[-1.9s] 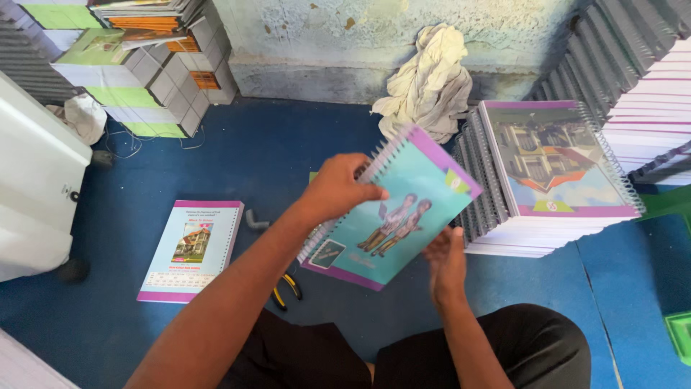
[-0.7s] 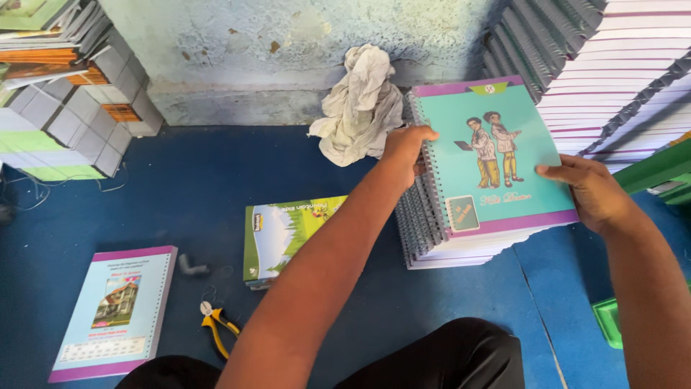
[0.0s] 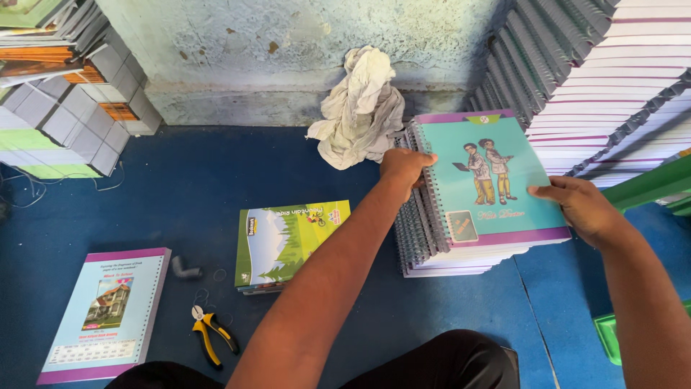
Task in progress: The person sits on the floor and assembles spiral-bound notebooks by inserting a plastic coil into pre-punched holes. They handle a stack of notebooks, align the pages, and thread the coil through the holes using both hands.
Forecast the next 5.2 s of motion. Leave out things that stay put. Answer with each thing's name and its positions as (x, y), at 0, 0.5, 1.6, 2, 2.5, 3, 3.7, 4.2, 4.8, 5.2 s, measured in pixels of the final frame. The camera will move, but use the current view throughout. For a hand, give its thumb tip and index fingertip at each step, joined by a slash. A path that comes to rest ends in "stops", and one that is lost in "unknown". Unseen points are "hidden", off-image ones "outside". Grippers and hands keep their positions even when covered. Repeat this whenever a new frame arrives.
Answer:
teal spiral-bound notebook with two students on the cover: (488, 178) (491, 179) (491, 182) (456, 189) stops
left hand: (436, 157)/(428, 161) (431, 160)/(423, 168) (453, 177)/(412, 166) (378, 174)/(365, 167) (283, 226)/(279, 215) (220, 274)/(217, 265) (240, 325)/(221, 308) (229, 312)/(213, 301) (93, 321)/(73, 318) (87, 325)/(69, 326)
right hand: (533, 189)/(528, 188) (528, 188)/(534, 186) (531, 186)/(552, 180) (508, 171)/(531, 156) (382, 211)/(386, 194) (345, 270)/(345, 259) (338, 289)/(338, 274) (337, 290)/(336, 275) (252, 319)/(245, 308) (153, 341)/(145, 328)

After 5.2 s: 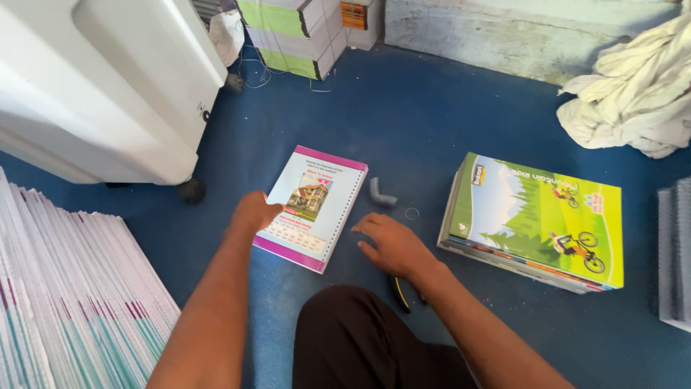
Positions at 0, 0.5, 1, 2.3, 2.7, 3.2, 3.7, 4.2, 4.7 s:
unbound punched notebook with a purple-edged house cover: (310, 206) (311, 204) (309, 204) (329, 164) (381, 146) (489, 219) (598, 227) (606, 199) (602, 213)
left hand: (281, 207)/(265, 203) (284, 196)/(264, 206) (288, 190)/(263, 207) (318, 144)/(320, 145) (376, 112)/(373, 116) (443, 129)/(426, 146) (506, 193)/(500, 178) (524, 190)/(511, 175) (514, 208)/(502, 166)
right hand: (361, 246)/(354, 230) (346, 249)/(336, 224) (344, 242)/(337, 230) (312, 259)/(338, 195) (404, 219)/(413, 178) (552, 227)/(547, 198) outside/(689, 219) (667, 229)/(666, 214) (668, 253)/(681, 212)

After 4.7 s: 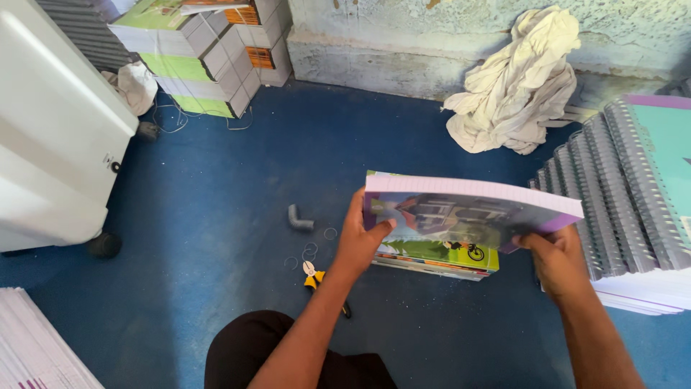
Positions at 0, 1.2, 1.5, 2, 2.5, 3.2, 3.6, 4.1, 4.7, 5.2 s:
unbound punched notebook with a purple-edged house cover: (468, 213) (472, 211) (470, 208) (465, 211) (464, 208) (446, 228) (443, 228) (444, 231) stops
left hand: (394, 221)/(381, 186) (397, 220)/(390, 198) (391, 218)/(384, 196) (392, 220)/(383, 198) (393, 213)/(389, 196) (390, 221)/(383, 209) (390, 225)/(381, 213) (391, 227)/(378, 214) (394, 233)/(378, 204) (392, 235)/(387, 230)
right hand: (518, 239)/(523, 203) (512, 232)/(516, 216) (512, 230)/(519, 210) (506, 233)/(509, 213) (512, 226)/(513, 215) (501, 232)/(502, 232) (493, 232)/(496, 233) (489, 235)/(507, 219) (490, 238)/(521, 215) (449, 248)/(458, 228)

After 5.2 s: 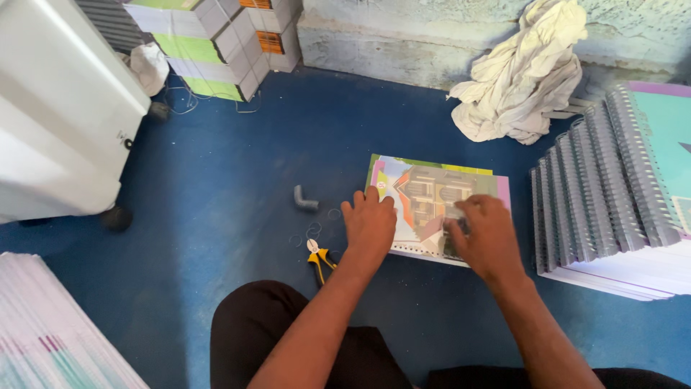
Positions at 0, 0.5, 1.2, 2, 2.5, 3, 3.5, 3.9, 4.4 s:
grey plastic binding coil: (302, 202) (302, 202) (308, 206) (314, 194) (371, 234) (414, 269) (405, 269) (415, 254) (414, 264)
left hand: (392, 212)/(388, 207) (376, 220)/(389, 205) (300, 208)/(302, 189) (320, 202)/(310, 185) (380, 246)/(372, 225) (426, 292)/(410, 256) (418, 286)/(410, 261) (393, 264)/(394, 251) (403, 269)/(404, 258)
right hand: (448, 224)/(457, 206) (435, 239)/(441, 227) (438, 235)/(442, 226) (441, 227)/(442, 224) (437, 232)/(432, 229) (434, 274)/(427, 276) (428, 274)/(422, 275) (460, 252)/(452, 260) (437, 268)/(435, 277)

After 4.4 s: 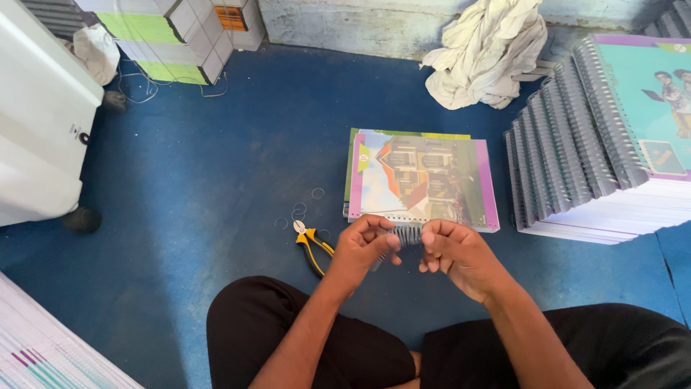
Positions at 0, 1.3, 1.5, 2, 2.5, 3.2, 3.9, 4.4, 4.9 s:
grey plastic binding coil: (404, 233) (404, 202) (397, 198) (387, 197) (382, 196) (421, 218) (400, 225) (406, 227) (423, 219)
left hand: (395, 238)/(394, 227) (306, 194)/(312, 207) (281, 193)/(289, 203) (241, 198)/(251, 204) (228, 198)/(240, 201) (400, 240)/(394, 229) (406, 241)/(397, 223) (413, 251)/(395, 221) (392, 233)/(384, 219)
right hand: (428, 233)/(426, 242) (524, 195)/(526, 204) (534, 193)/(537, 203) (555, 192)/(556, 201) (555, 191)/(557, 201) (469, 198)/(468, 207) (415, 233)/(409, 227) (425, 227)/(419, 226) (475, 201)/(469, 206)

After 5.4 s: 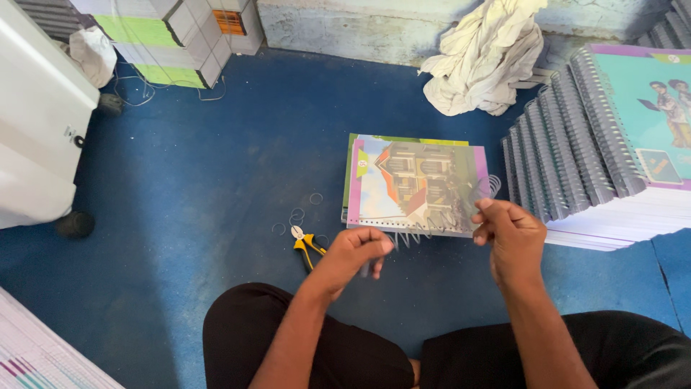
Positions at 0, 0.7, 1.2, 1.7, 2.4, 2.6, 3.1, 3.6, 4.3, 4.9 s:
grey plastic binding coil: (426, 227) (390, 196) (378, 201) (400, 205) (403, 204) (396, 193) (380, 198) (388, 190) (422, 213) (417, 213)
left hand: (389, 244)/(389, 249) (264, 198)/(269, 201) (212, 207)/(218, 208) (334, 212)/(339, 211) (336, 210)/(344, 211) (283, 200)/(288, 195) (216, 212)/(224, 204) (252, 196)/(259, 191) (400, 243)/(398, 236) (396, 242)/(397, 235)
right hand: (485, 202)/(479, 208) (525, 198)/(524, 201) (545, 195)/(546, 198) (464, 203)/(459, 205) (478, 199)/(474, 209) (510, 194)/(504, 196) (548, 190)/(544, 193) (525, 190)/(518, 187) (460, 202)/(460, 191) (415, 234)/(410, 224)

